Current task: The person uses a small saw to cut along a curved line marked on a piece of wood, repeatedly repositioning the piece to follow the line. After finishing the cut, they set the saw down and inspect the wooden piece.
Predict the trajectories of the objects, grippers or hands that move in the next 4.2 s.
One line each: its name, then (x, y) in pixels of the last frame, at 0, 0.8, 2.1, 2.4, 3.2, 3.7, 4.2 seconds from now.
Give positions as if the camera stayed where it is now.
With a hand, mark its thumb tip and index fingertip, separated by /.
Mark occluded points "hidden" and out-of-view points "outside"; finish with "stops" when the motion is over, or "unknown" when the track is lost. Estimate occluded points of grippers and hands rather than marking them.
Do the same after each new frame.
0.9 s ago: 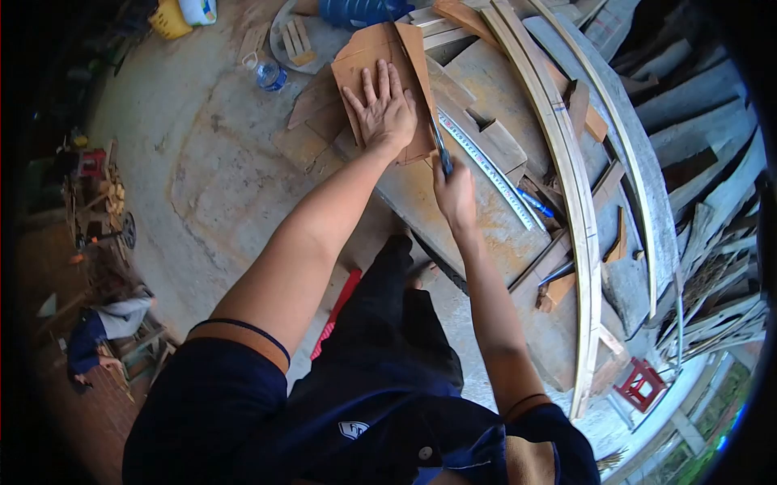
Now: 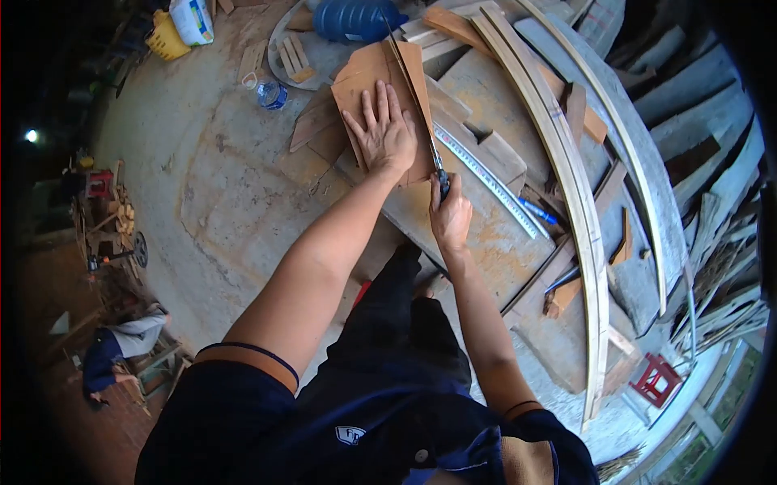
small hand saw with blue-black handle: (421, 112) (438, 169) (438, 162) (443, 179) (422, 99) (473, 60) (491, 103)
left hand: (405, 115)/(388, 88) (406, 114)/(389, 86) (404, 113)/(387, 85) (404, 113)/(386, 86) (402, 113)/(381, 86) (402, 116)/(381, 86) (366, 116)/(347, 113)
right hand: (433, 179)/(443, 181) (452, 257)/(459, 258) (453, 251)/(459, 252) (457, 264)/(462, 263) (449, 168)/(461, 172) (485, 156)/(495, 145) (475, 172)/(485, 160)

